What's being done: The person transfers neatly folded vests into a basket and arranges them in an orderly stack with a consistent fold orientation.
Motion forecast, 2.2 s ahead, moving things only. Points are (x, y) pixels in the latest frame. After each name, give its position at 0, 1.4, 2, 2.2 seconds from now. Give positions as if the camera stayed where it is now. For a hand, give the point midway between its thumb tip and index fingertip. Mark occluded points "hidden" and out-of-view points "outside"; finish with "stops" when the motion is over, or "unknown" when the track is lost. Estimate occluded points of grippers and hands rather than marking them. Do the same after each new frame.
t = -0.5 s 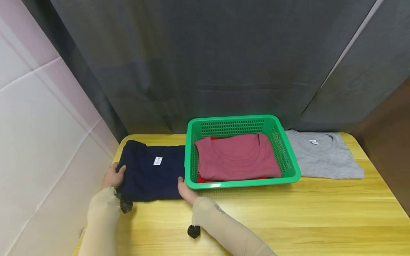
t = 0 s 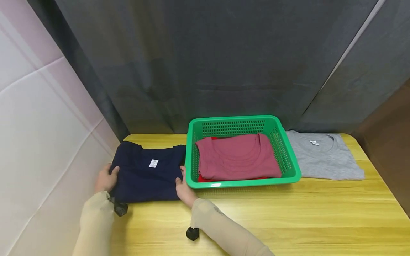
navy folded vest: (149, 173) (139, 163) (161, 152) (168, 150)
left hand: (108, 165) (92, 153) (115, 141) (122, 140)
right hand: (171, 170) (166, 157) (191, 147) (198, 145)

